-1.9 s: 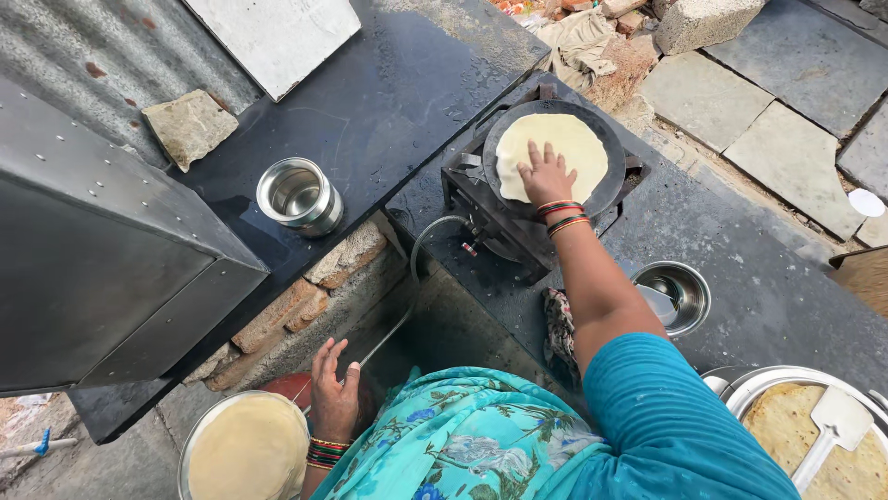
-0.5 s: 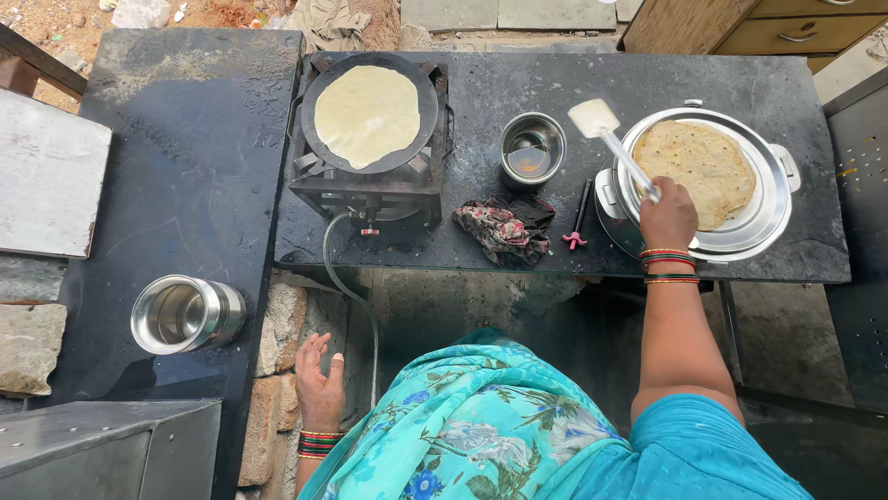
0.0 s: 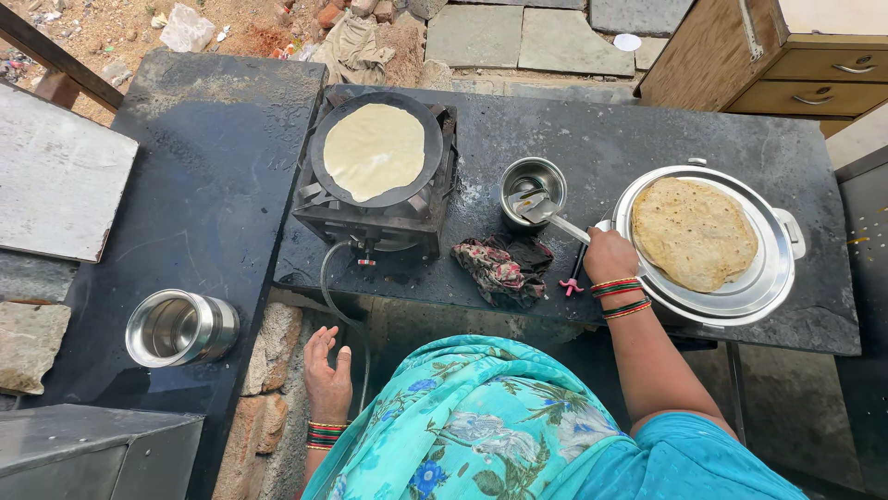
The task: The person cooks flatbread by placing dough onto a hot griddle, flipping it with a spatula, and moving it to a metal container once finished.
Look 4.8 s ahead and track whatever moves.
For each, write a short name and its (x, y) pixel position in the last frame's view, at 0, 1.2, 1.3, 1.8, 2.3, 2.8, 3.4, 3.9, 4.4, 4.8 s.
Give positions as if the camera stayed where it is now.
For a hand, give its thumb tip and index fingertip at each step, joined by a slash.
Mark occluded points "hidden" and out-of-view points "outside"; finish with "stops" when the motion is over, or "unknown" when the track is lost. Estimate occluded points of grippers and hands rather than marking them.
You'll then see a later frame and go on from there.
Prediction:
steel spatula: (558, 222) (395, 151) (360, 147) (293, 84) (354, 70) (332, 92) (337, 67) (303, 93) (269, 110) (285, 102)
left hand: (346, 349)/(336, 329) (294, 262)/(284, 245) (278, 249)/(267, 229) (280, 185)/(273, 156) (271, 186)/(269, 162) (299, 178)/(290, 145) (410, 224)/(418, 216) (381, 212)/(389, 212) (362, 219)/(370, 219) (368, 217)/(375, 218)
right hand: (597, 243)/(593, 240) (468, 180)/(461, 164) (440, 175)/(431, 159) (373, 126)/(365, 106) (438, 123)/(430, 106) (450, 170)/(443, 149) (397, 186)/(390, 158) (525, 196)/(540, 185) (548, 189)/(556, 179) (550, 184)/(564, 171)

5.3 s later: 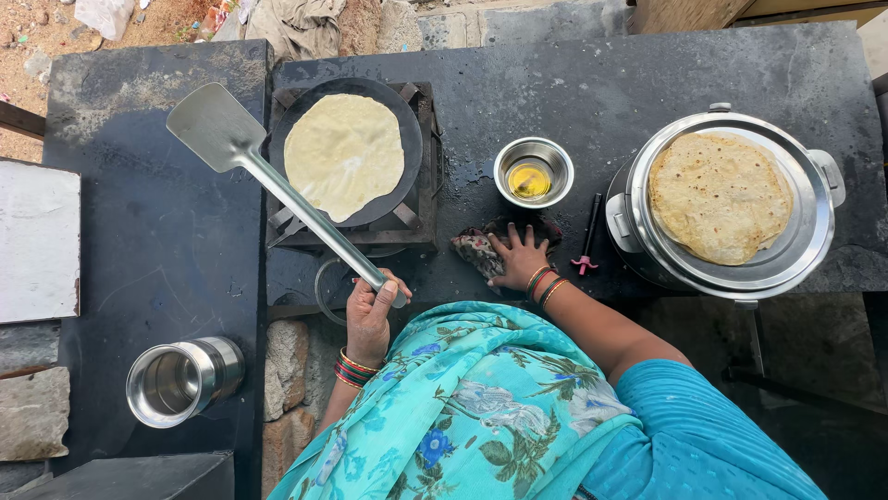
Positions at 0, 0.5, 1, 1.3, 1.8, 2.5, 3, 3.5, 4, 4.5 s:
steel spatula: (280, 189) (281, 189) (293, 184) (339, 174) (418, 153) (441, 142) (404, 154) (354, 131) (400, 148) (429, 162)
pale flatbread with a pointed edge: (344, 154) (344, 154) (344, 154) (344, 154) (344, 154) (344, 154) (344, 165) (290, 98) (322, 175) (322, 175)
dark patterned rag: (497, 251) (491, 262) (487, 288) stops
left hand: (391, 285)/(397, 281) (385, 288)/(393, 285) (385, 287)/(393, 282) (401, 293)/(408, 286) (265, 279)/(260, 260) (161, 314)/(134, 301) (162, 347)/(137, 338) (156, 379)/(129, 372) (187, 337)/(162, 328) (219, 322)/(195, 311)
right hand: (493, 285)/(491, 236) (501, 293)/(491, 254) (445, 261)/(443, 237) (369, 258)/(357, 246) (482, 198)/(476, 191) (482, 165)/(481, 146) (454, 169)/(453, 151) (400, 148)/(379, 129) (453, 191)/(455, 170) (486, 210)/(488, 191)

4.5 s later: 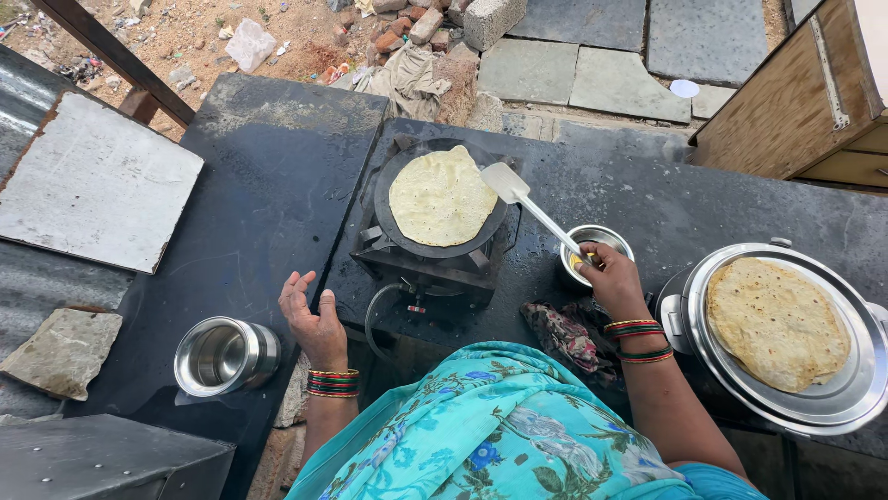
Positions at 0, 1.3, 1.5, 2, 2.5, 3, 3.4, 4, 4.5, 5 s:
steel spatula: (536, 211) (552, 216) (526, 243) (488, 226) (478, 198) (478, 252) (537, 218) (510, 268) (537, 251) (499, 226)
left hand: (328, 291)/(314, 275) (316, 299)/(302, 283) (309, 296)/(295, 279) (292, 286)/(279, 268) (283, 277)/(269, 260) (293, 275)/(281, 257) (299, 283)/(287, 265) (310, 296)/(293, 277) (309, 311)/(292, 294) (281, 327)/(262, 309)
right hand: (577, 265)/(581, 250) (592, 257)/(594, 237) (577, 279)/(574, 259) (506, 254)/(508, 236) (529, 252)/(519, 225) (523, 289)/(525, 263) (580, 278)/(581, 257) (574, 302)/(568, 284) (595, 283)/(590, 264) (522, 252)/(520, 233)

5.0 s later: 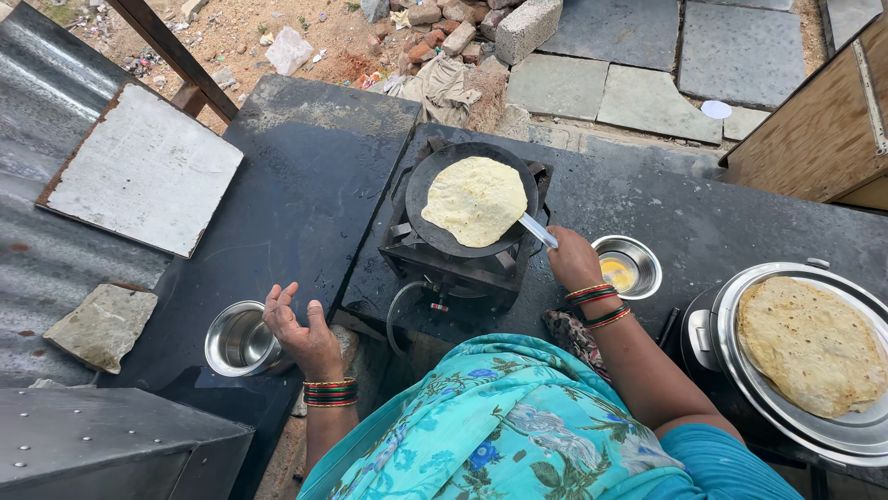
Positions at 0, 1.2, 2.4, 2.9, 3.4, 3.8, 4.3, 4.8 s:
steel spatula: (527, 222) (582, 221) (530, 200) (545, 197) (578, 198) (581, 221) (554, 241) (528, 212)
pale flatbread with a pointed edge: (476, 200) (467, 195) (504, 136) (476, 201) (476, 201) (476, 201) (476, 201) (483, 175)
left hand: (315, 304)/(297, 285) (332, 254)/(321, 236) (301, 271)/(292, 256) (307, 263)/(298, 247) (319, 262)/(310, 245) (322, 264)/(314, 248) (320, 270)/(312, 253) (305, 278)/(295, 262)
right hand: (550, 248)/(549, 230) (620, 264)/(630, 251) (555, 247)/(550, 215) (578, 267)/(578, 241) (604, 265)/(615, 245) (614, 270)/(622, 252) (599, 285)/(605, 266) (547, 247)/(549, 224)

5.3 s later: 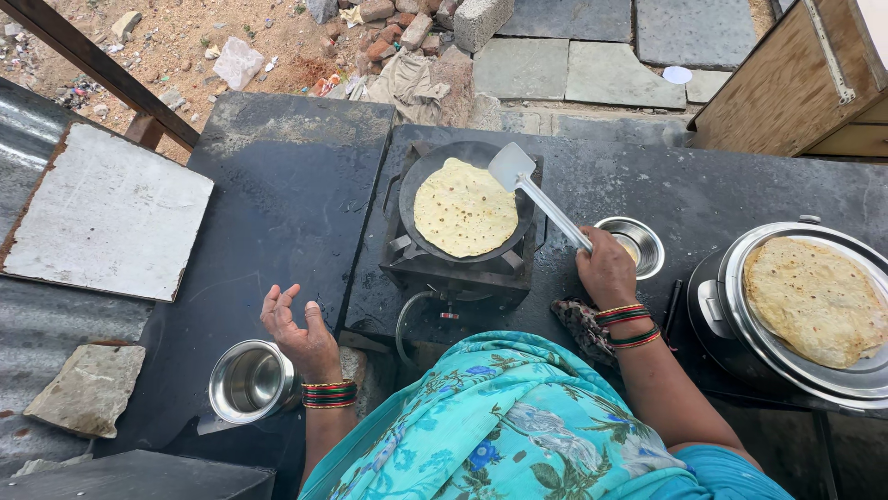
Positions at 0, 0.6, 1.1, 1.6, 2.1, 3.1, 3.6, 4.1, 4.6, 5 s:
steel spatula: (540, 199) (559, 241) (514, 230) (579, 264) (851, 357) (803, 287) (790, 275) (787, 273) hidden hidden
pale flatbread with a pointed edge: (465, 208) (465, 208) (463, 203) (535, 218) (880, 277) (831, 290) stops
left hand: (313, 304)/(299, 288) (323, 287)/(311, 269) (314, 295)/(302, 278) (363, 264)/(356, 244) (476, 231)/(477, 209) (486, 263)/(481, 240) (499, 283)/(490, 262) (524, 284)/(515, 263) (571, 274)/(569, 249) (523, 292)/(516, 271)
right hand: (581, 249)/(583, 229) (613, 279)/(612, 261) (535, 251)/(537, 236) (618, 297)/(619, 281) (872, 405)/outside (836, 349)/(851, 346) (847, 336)/(856, 334) (856, 333)/(870, 332) outside outside

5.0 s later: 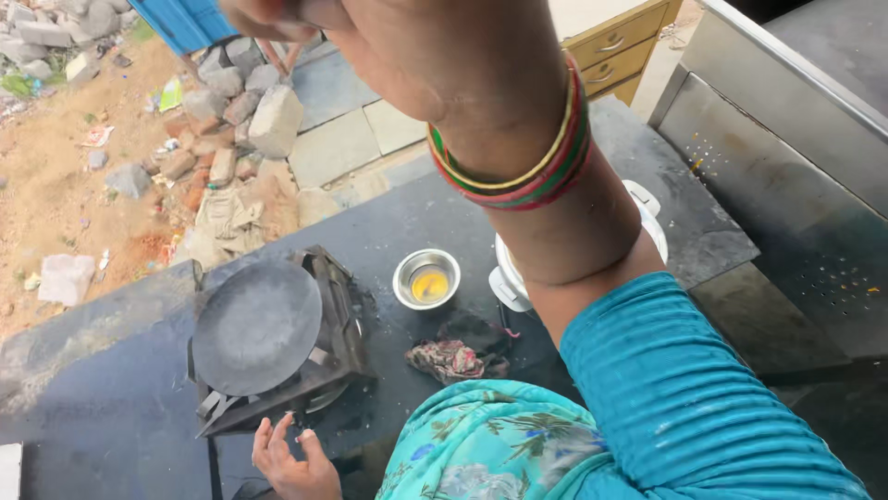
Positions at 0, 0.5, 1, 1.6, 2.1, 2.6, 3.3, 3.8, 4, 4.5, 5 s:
left hand: (304, 437)/(286, 424) (329, 450)/(311, 438) (325, 491)/(301, 477) outside outside outside outside outside outside outside outside
right hand: outside/(268, 5) (440, 227)/(409, 222) (430, 270)/(398, 257) (371, 478)/(353, 480) outside outside outside outside outside outside outside

